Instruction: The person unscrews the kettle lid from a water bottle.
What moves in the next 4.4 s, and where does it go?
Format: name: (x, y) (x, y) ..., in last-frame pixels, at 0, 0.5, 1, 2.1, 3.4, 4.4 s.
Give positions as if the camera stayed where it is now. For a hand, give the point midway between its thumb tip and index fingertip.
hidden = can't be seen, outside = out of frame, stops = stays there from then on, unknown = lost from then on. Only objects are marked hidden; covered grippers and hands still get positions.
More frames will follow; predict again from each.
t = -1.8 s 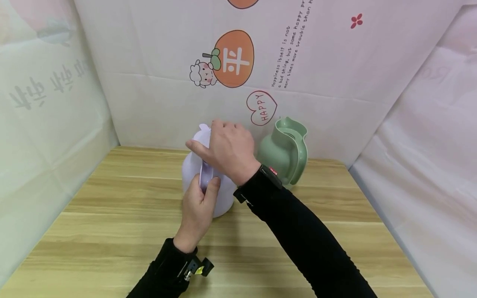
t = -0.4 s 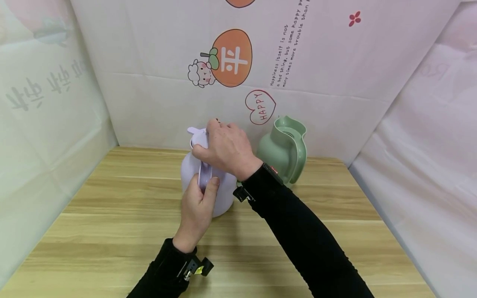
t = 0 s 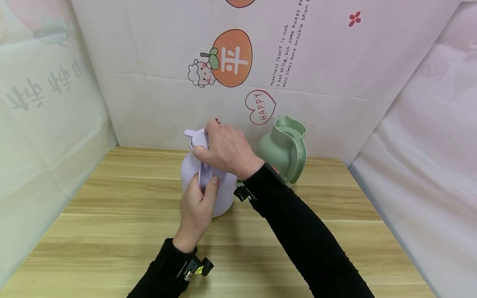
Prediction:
right hand: (210, 145) (202, 135) (202, 139) (201, 140) (202, 147) (203, 145)

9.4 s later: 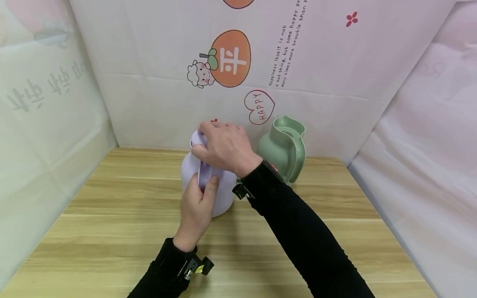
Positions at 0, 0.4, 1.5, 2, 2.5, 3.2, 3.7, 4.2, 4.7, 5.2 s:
right hand: (207, 142) (206, 143) (207, 145) (206, 145) (203, 144) (200, 146) (198, 144) (202, 139) stops

